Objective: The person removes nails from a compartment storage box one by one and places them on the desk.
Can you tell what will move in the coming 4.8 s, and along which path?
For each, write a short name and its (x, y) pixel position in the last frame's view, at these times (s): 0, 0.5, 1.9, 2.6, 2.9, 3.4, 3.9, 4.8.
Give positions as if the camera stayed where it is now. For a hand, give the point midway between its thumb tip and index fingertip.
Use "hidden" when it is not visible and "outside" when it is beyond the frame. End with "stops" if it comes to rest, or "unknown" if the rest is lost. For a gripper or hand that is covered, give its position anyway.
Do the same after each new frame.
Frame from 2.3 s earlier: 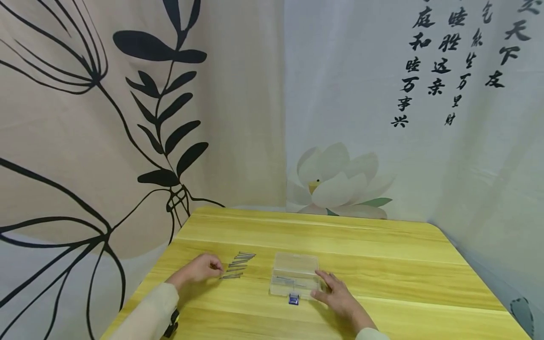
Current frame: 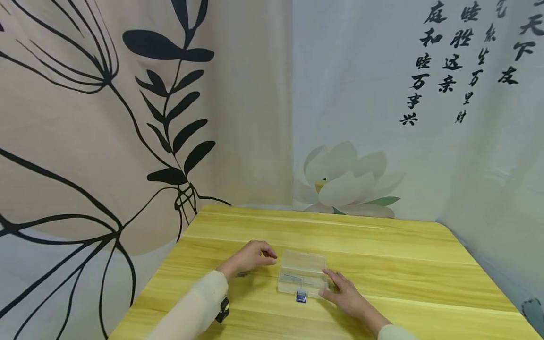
left hand: (271, 260) (284, 266) (286, 275) (287, 275) (286, 274) (287, 274) (288, 274) (286, 268)

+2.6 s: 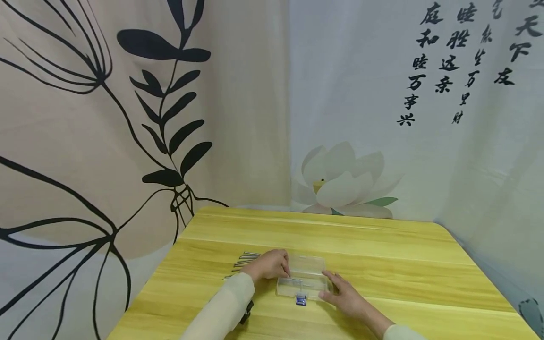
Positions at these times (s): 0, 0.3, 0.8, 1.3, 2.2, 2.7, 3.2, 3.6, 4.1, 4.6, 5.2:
thin metal nail: hidden hidden hidden (297, 280) (295, 272) (287, 257) (264, 252) (246, 255) (236, 263) (234, 272) (234, 277)
left hand: (285, 277) (284, 276) (285, 276) (286, 276) (284, 270) (272, 257) (252, 253) (234, 256) (223, 265) (221, 274) (220, 279)

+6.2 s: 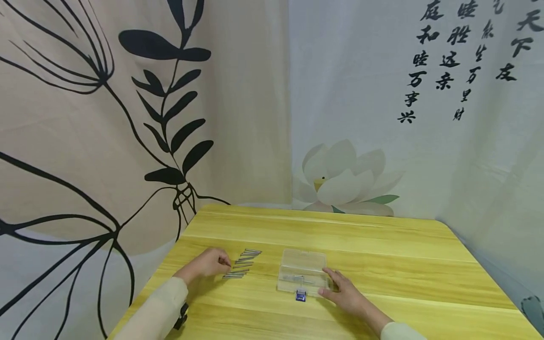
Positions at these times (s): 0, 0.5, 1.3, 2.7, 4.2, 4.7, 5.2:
thin metal nail: hidden hidden hidden hidden hidden (298, 277) (285, 258)
left hand: (226, 269) (253, 259) (283, 263) (287, 272) (287, 275) (288, 274) (273, 257)

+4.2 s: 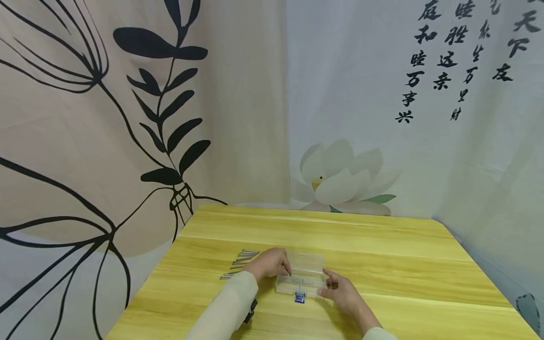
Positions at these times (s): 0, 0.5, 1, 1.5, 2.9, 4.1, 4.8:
thin metal nail: hidden (297, 277) (283, 259) (251, 254) (232, 282) (229, 282) hidden
left hand: (285, 275) (286, 274) (271, 257) (239, 256) (222, 281) (234, 264) (268, 257)

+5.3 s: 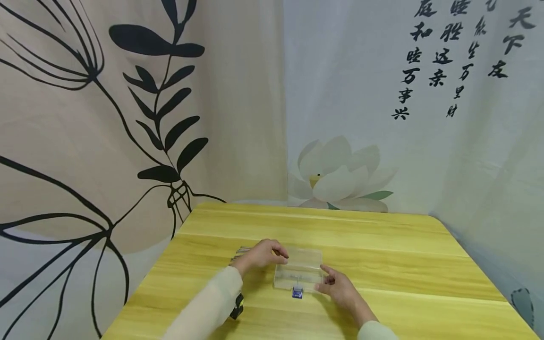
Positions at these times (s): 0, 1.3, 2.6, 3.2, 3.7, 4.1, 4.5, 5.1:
left hand: (282, 259) (289, 272) (288, 272) (289, 273) (289, 272) (289, 273) (292, 273) (290, 268)

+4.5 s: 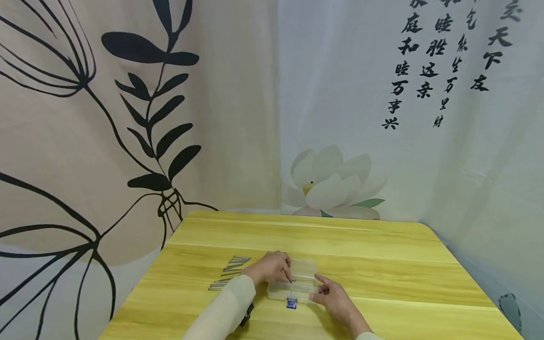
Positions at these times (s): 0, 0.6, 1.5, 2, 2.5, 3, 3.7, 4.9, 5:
thin metal nail: (298, 284) (296, 282) (264, 254) (228, 258) (217, 280) (218, 289) (218, 293) hidden hidden
left hand: (286, 283) (284, 278) (249, 251) (216, 257) (205, 276) (204, 286) (203, 292) (265, 263) (270, 266)

